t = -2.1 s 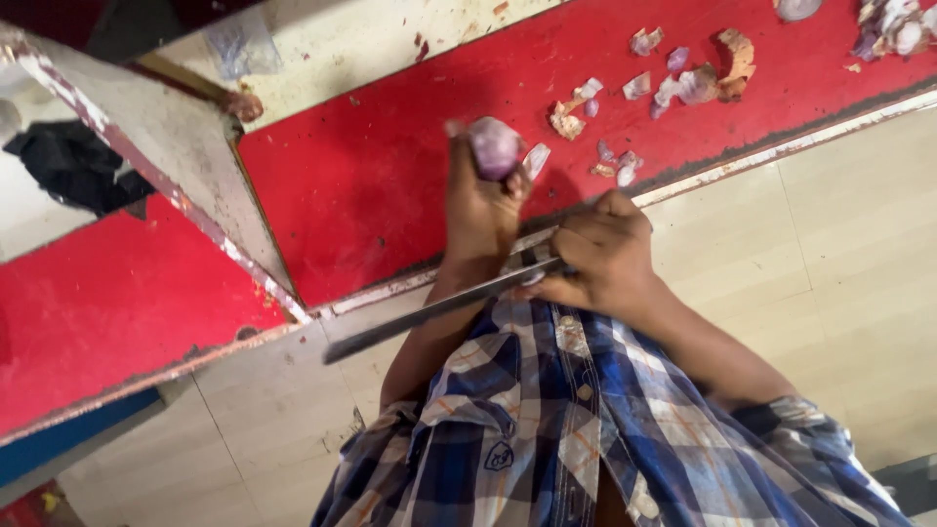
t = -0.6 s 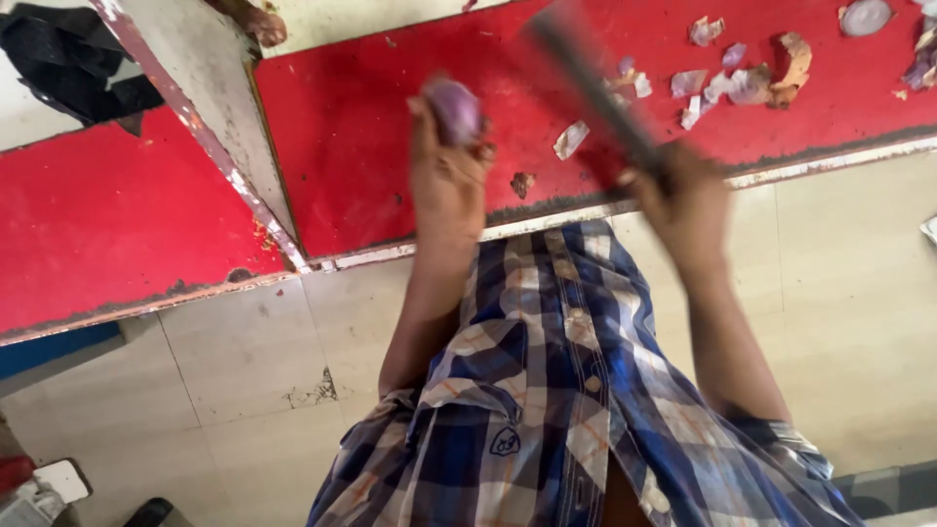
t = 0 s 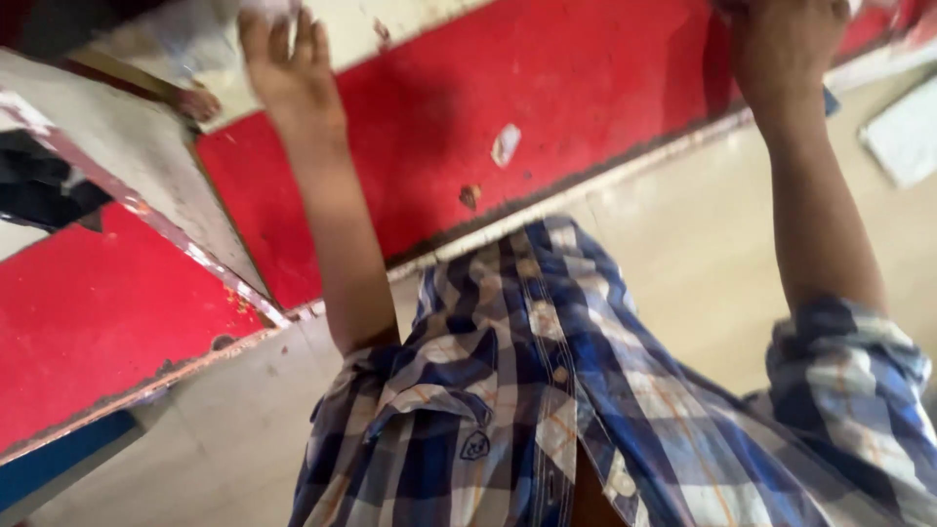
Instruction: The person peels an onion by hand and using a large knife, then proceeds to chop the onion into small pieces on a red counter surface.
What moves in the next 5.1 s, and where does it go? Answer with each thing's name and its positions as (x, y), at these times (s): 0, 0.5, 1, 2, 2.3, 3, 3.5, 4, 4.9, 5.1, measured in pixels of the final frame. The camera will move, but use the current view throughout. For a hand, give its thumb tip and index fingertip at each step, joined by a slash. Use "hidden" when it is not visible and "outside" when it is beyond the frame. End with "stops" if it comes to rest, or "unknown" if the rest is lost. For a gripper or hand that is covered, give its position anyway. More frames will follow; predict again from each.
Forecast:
large knife: (461, 150) (435, 151) (600, 23) (702, 12) (718, 25) (561, 102) (549, 107) (538, 96) (768, 29) outside
red onion with blemished skin: hidden hidden hidden outside (561, 71) (514, 115) (518, 106) (513, 101) (463, 102) (474, 78)
left hand: (248, 30)/(250, 4) (162, 152)/(156, 125) (374, 55)/(368, 30) outside (554, 103)/(563, 26) (526, 151)/(500, 66) (544, 146)/(509, 68) (537, 136)/(502, 67) (475, 139)/(450, 63) (498, 106)/(457, 43)
right hand: (731, 20)/(740, 12) (527, 183)/(515, 175) (635, 92)/(648, 99) (695, 83)/(705, 108) (704, 83)/(703, 98) (586, 223)/(609, 138) (575, 229)/(578, 143) (576, 229)/(571, 138) (779, 91)/(809, 2) (755, 92)/(795, 11)

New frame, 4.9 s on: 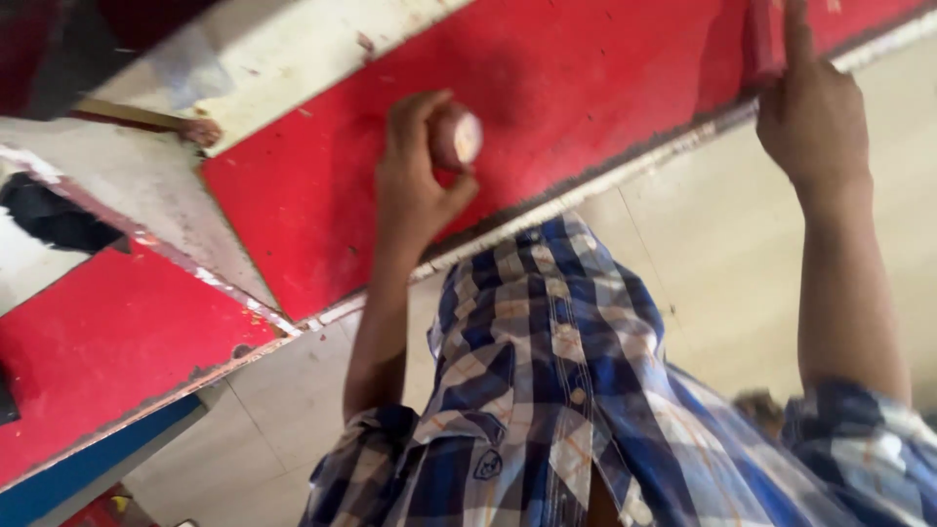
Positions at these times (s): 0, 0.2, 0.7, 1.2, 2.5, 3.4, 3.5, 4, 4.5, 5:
large knife: (766, 37) (767, 1) (781, 7) (772, 68) (496, 109) (567, 106) (574, 106) (611, 104) (477, 203) (468, 269)
red onion with blemished skin: (454, 136) (460, 115) (424, 139) (492, 127) (498, 149) (475, 160) (476, 160) (471, 162) (513, 250) (507, 235)
left hand: (468, 168)/(437, 103) (486, 139)/(442, 86) (465, 160)/(401, 136) (507, 150)/(482, 99) (507, 167)/(506, 140) (497, 178)/(461, 127) (496, 180)/(461, 129) (496, 181)/(449, 134) (523, 303)/(510, 178) (502, 284)/(507, 169)
right hand: (781, 98)/(805, 9) (754, 101)/(789, 21) (763, 98)/(798, 21) (705, 159)/(765, 113) (560, 239)/(542, 156) (794, 80)/(788, 36) (783, 67)/(790, 18) (639, 196)/(638, 186) (550, 279)/(581, 215) (538, 273)/(580, 227)

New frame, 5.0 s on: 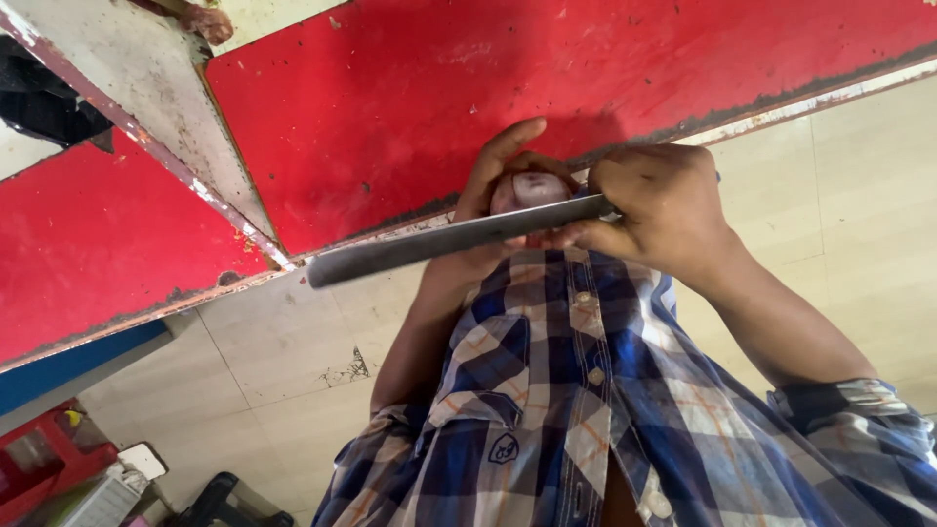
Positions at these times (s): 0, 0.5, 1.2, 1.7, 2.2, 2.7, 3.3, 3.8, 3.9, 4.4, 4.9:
large knife: (483, 231) (545, 169) (468, 212) (699, 21) (481, 167) (458, 163) (466, 150) (452, 124) (451, 130) (469, 117) (502, 150)
red onion with blemished skin: (533, 199) (508, 179) (539, 179) (490, 121) (526, 179) (509, 160) (474, 114) (506, 161) (511, 164) (506, 143) (513, 119)
left hand: (523, 249)/(540, 128) (449, 151)/(512, 119) (498, 146)/(559, 155) (428, 101)/(490, 89) (510, 223)/(526, 122) (460, 161)/(467, 100) (457, 117)/(467, 84) (441, 174)/(505, 102) (451, 181)/(510, 111) (476, 189)/(477, 105) (531, 176)/(504, 88)
right hand: (557, 244)/(607, 202) (586, 211)/(653, 183) (555, 230)/(602, 192) (668, 97)/(727, 96) (544, 232)/(606, 179) (517, 204)/(548, 200) (546, 192)/(578, 192) (520, 202)/(582, 154) (525, 201)/(584, 156) (534, 184)/(556, 191) (567, 187)/(581, 188)

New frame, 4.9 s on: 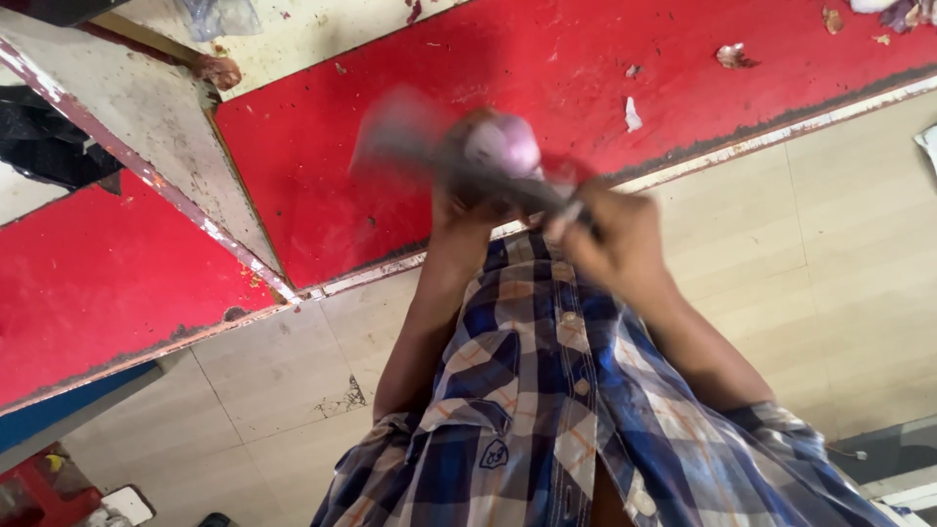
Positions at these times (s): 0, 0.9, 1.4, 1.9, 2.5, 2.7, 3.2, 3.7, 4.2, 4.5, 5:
large knife: (490, 179) (799, 10) (823, 40) (716, 59) (683, 74) (624, 88) (546, 104) (500, 110) (581, 96) (628, 95) (574, 115)
red onion with blemished skin: (499, 151) (520, 74) (526, 72) (519, 68) (511, 101) (510, 112) (495, 115) (495, 115) (495, 126) (498, 125) (438, 139)
pale onion layer piece: hidden hidden hidden (505, 40) (492, 90) (474, 132) (485, 154) (505, 217) hidden hidden hidden
left hand: (518, 203)/(490, 122) (483, 133)/(452, 98) (555, 126)/(504, 38) (475, 76)/(454, 100) (476, 81)/(476, 73) (466, 130)/(459, 110) (483, 158)/(480, 143) (498, 213)/(498, 206) (499, 168)/(477, 121) (486, 132)/(497, 91) (453, 170)/(447, 109)
right hand: (552, 212)/(565, 213) (775, 19)/(750, 55) (744, 102)/(763, 126) (682, 142)/(697, 165) (661, 158)/(679, 180) (634, 172)/(644, 191) (585, 191)/(592, 207) (552, 192)/(566, 189) (597, 188)/(603, 196) (633, 188)/(635, 200) (605, 199)/(613, 210)

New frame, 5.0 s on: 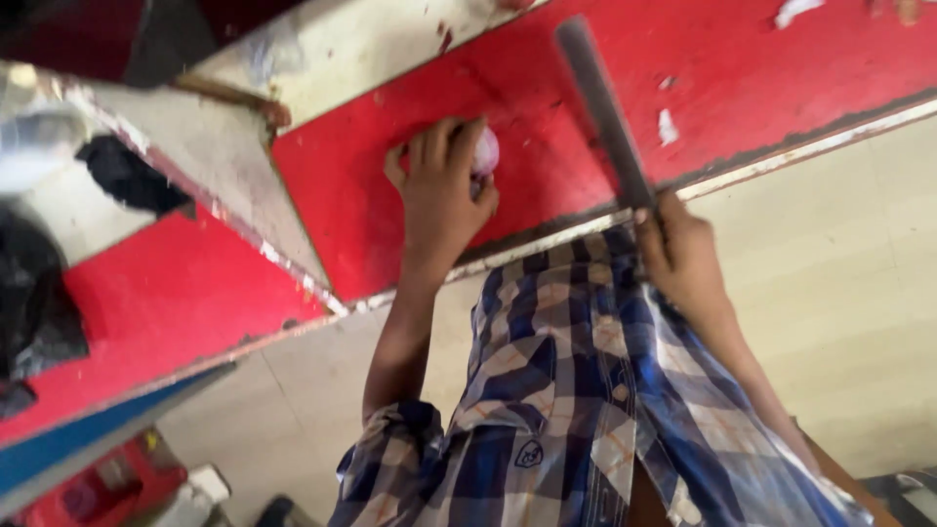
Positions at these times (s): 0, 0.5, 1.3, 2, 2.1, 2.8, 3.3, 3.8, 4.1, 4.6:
large knife: (612, 129) (559, 136) (456, 184) (462, 139) (462, 141) (499, 129) (513, 135) (595, 126) (806, 128) (822, 161)
red onion with blemished skin: (476, 152) (403, 202) (376, 190) (384, 204) (402, 200) (469, 204) (514, 250) (493, 213) (443, 216) (466, 210)
left hand: (489, 182)/(486, 123) (427, 227)/(384, 178) (388, 216)/(352, 183) (349, 225)/(376, 196) (370, 224)/(396, 193) (475, 238)/(455, 199) (518, 256)/(486, 224) (488, 254)/(478, 183) (452, 234)/(430, 200) (461, 252)/(443, 186)
right hand: (641, 213)/(650, 224) (603, 211)/(618, 219) (525, 227)/(538, 224) (518, 198)/(530, 207) (519, 201)/(531, 213) (522, 213)/(519, 226) (548, 267)/(524, 244) (641, 202)/(608, 228) (742, 183)/(745, 200) (774, 173)/(755, 181)

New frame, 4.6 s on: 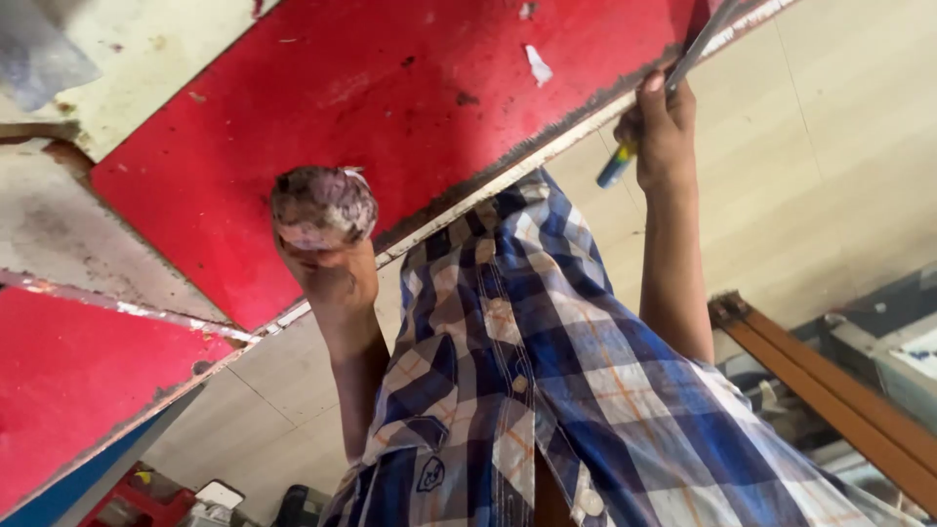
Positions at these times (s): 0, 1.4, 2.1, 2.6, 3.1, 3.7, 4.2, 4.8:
large knife: (703, 40) (730, 90) (471, 109) (446, 150) (451, 175) (589, 79) (445, 167) (474, 123)
red onion with blemished skin: (322, 211) (422, 159) (466, 226) (481, 243) (446, 200) (416, 215) (457, 264) (438, 197)
left hand: (330, 259)/(297, 186) (402, 213)/(420, 146) (446, 241)/(436, 223) (464, 282)/(459, 218) (460, 233)/(432, 154) (422, 258)/(397, 173) (435, 296)/(427, 236) (432, 245)/(418, 161)
right hand: (656, 66)/(642, 79) (680, 160)/(654, 157) (526, 238)/(488, 201) (544, 229)/(526, 210) (503, 231)/(505, 236) (579, 170)/(561, 198) (512, 303)/(502, 214) (457, 237)/(478, 215)

